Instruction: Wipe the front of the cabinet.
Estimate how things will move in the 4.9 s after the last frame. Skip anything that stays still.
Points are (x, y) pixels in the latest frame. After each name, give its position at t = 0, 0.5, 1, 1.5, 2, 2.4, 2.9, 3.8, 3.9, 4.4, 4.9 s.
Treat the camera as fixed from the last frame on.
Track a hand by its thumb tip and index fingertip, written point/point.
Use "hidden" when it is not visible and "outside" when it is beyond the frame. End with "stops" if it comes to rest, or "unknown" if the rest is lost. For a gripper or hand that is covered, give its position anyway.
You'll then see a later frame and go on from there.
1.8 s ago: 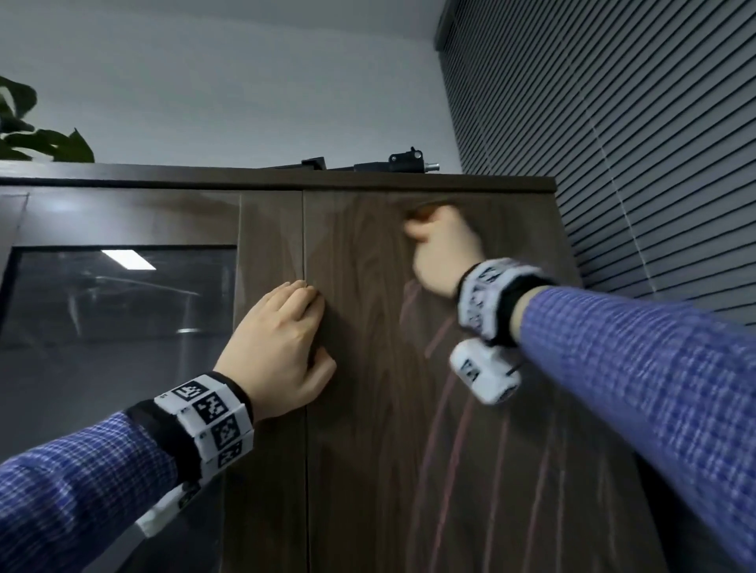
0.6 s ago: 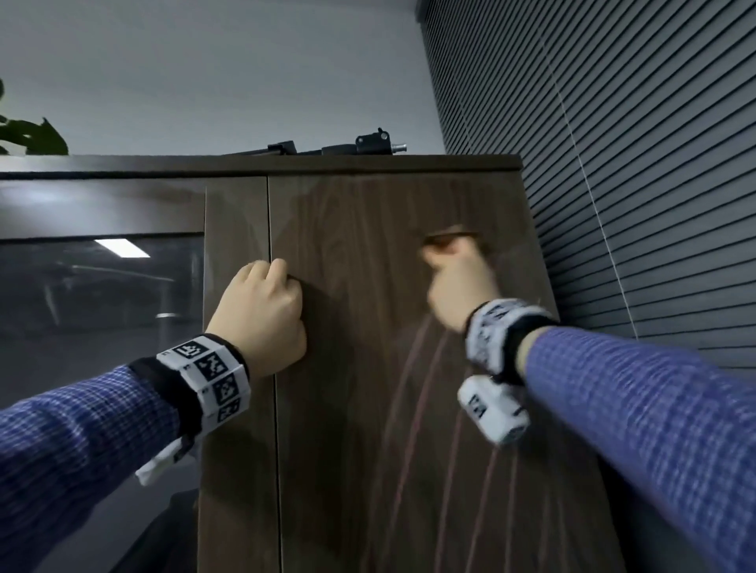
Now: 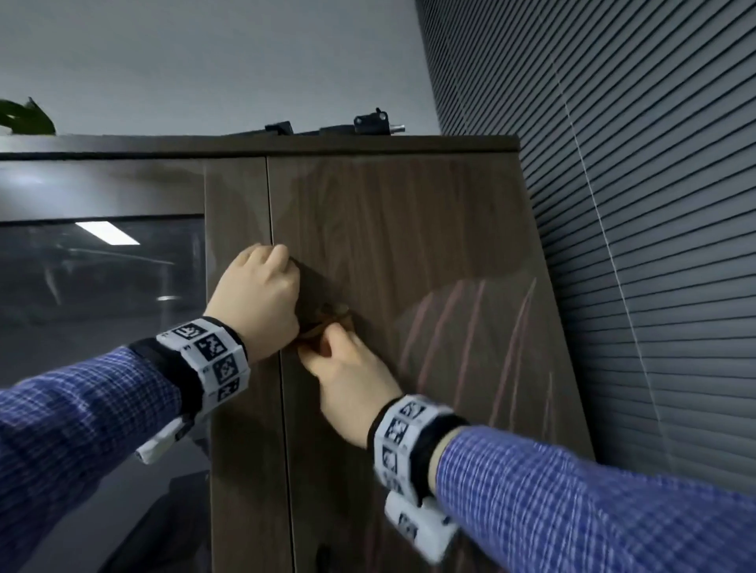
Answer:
orange-brown cleaning cloth: (325, 323) (463, 271) (551, 317) (336, 465) (383, 410) (369, 407) (379, 534) (448, 445) (466, 358) outside (538, 512)
left hand: (273, 316)/(272, 298) (271, 325)/(275, 296) (273, 330)/(275, 291) (274, 343)/(274, 289) (283, 377)/(281, 299) (281, 374)/(280, 298) (304, 375)/(324, 319) (371, 405)/(361, 362) (369, 407)/(360, 360) (410, 434)/(404, 384) (419, 428)/(407, 382)
right hand: (324, 369)/(301, 347) (442, 305)/(428, 288) (529, 337)/(518, 315) (365, 526)/(325, 508) (405, 455)/(371, 442) (392, 458)/(353, 439) (426, 553)/(385, 561) (470, 474)/(441, 464) (475, 393)/(453, 378) outside (545, 554)/(522, 537)

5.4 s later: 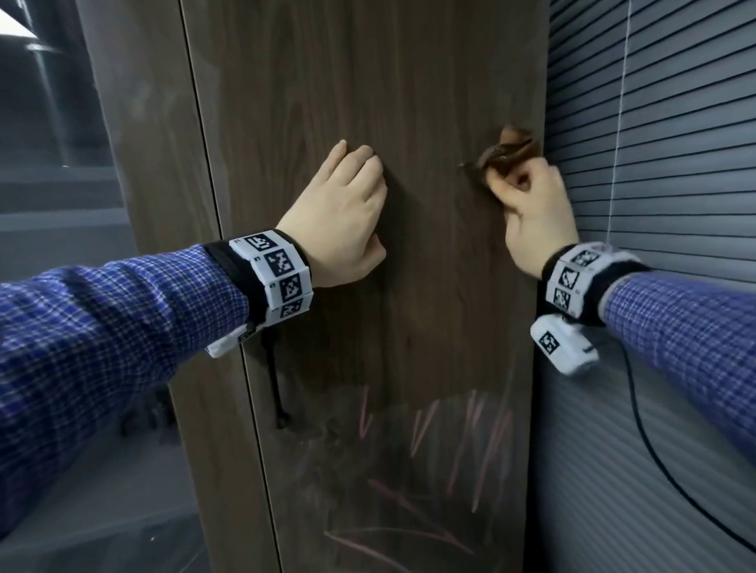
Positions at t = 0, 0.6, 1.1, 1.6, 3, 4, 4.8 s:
orange-brown cleaning cloth: (508, 156) (446, 227) (344, 458) (296, 469) (288, 473) (425, 427) (501, 327)
left hand: (373, 242)/(367, 189) (343, 260)/(350, 181) (268, 351)/(261, 269) (258, 341)/(263, 268) (297, 358)/(270, 274) (341, 356)/(316, 282) (343, 354)/(322, 282)
right hand: (514, 203)/(488, 173) (456, 275)/(426, 250) (388, 478)/(364, 480) (335, 504)/(314, 499) (315, 518)/(289, 492) (418, 479)/(399, 436) (516, 372)/(492, 337)

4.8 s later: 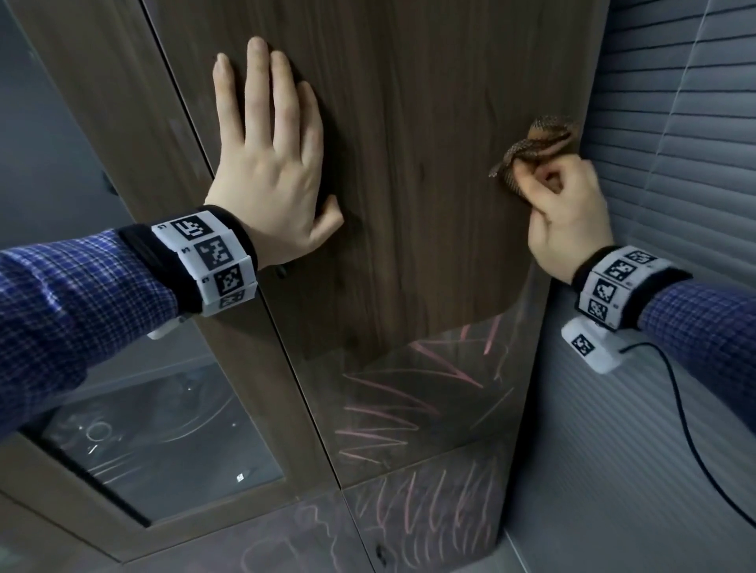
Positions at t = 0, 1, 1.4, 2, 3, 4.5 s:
orange-brown cleaning cloth: (535, 151) (429, 353) (355, 332) hidden (359, 462) (443, 396)
left hand: (340, 186)/(302, 87) (335, 182)/(297, 101) (334, 189)/(297, 157) unknown
right hand: (547, 207)/(523, 165) (449, 381)/(418, 368) (380, 370)/(341, 351) unknown

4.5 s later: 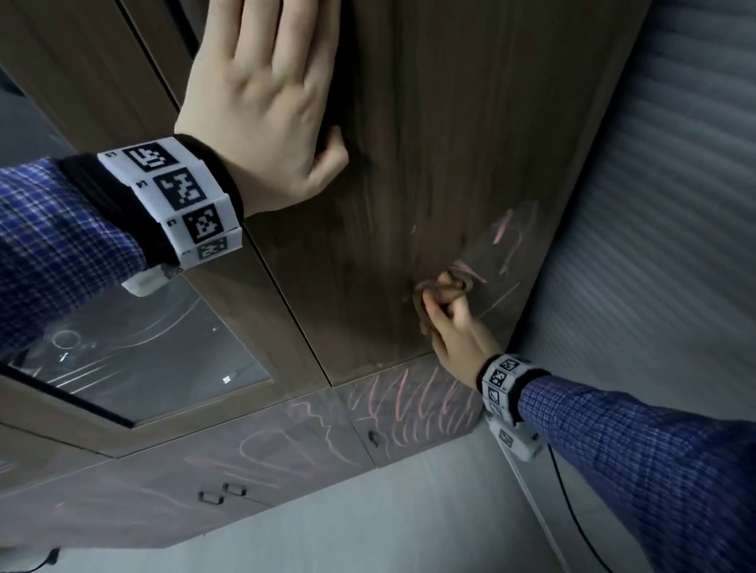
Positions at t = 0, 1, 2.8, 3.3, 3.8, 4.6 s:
orange-brown cleaning cloth: (441, 295) (511, 280) (370, 351) (438, 338) (483, 317) (369, 252)
right hand: (438, 339)/(425, 293) (472, 305)/(523, 271) (362, 345)/(367, 333) (429, 332)/(428, 328) (467, 306)/(473, 300) (379, 301)/(344, 262)

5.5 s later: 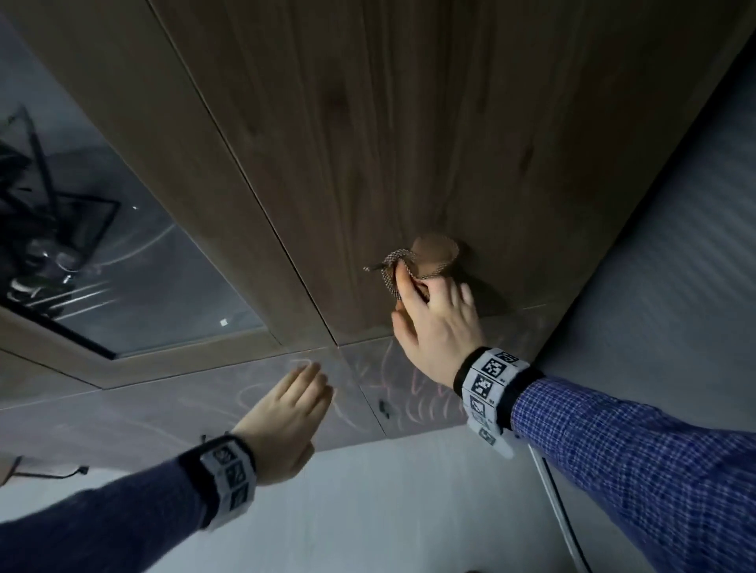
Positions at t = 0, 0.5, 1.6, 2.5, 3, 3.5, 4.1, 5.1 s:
orange-brown cleaning cloth: (419, 262) (358, 358) (393, 388) (417, 337) (434, 328) (537, 323) (548, 340) (456, 349)
left hand: (297, 456)/(315, 394) (332, 403)/(321, 362) (347, 385)/(344, 348) (356, 386)/(349, 348) (368, 380)/(364, 343) (372, 374)/(375, 338) (370, 372)/(376, 337) (365, 371)/(373, 339)
right hand: (400, 313)/(400, 267) (382, 374)/(365, 371) (415, 404)/(400, 401) (416, 358)/(405, 353) (432, 347)/(419, 329) (516, 331)/(517, 307) (527, 342)/(535, 327) (449, 364)/(448, 343)

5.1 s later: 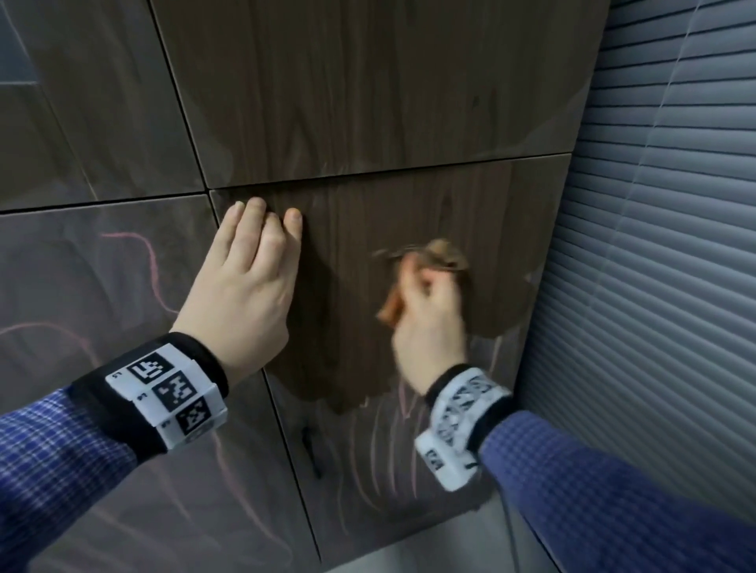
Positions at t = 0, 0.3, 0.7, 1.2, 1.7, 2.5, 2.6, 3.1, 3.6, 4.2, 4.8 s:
orange-brown cleaning cloth: (423, 268) (533, 311) (475, 337) (486, 332) (460, 348) (490, 403) (495, 435) (496, 378) (478, 488) (475, 450) (437, 409)
left hand: (269, 282)/(284, 215) (272, 286)/(286, 216) (269, 287)/(288, 215) (272, 289)/(287, 217) (273, 292)/(289, 220) (396, 360)/(416, 301) (395, 360)/(416, 302) (396, 353)/(415, 301) (392, 349)/(415, 298) (391, 350)/(417, 300) (392, 356)/(420, 300)
right hand: (415, 301)/(409, 258) (511, 323)/(540, 294) (454, 359)/(475, 320) (465, 358)/(491, 320) (442, 384)/(453, 334) (456, 423)/(499, 395) (463, 449)/(512, 426) (473, 397)/(511, 367) (458, 496)/(494, 486) (450, 466)/(484, 439) (410, 430)/(452, 401)

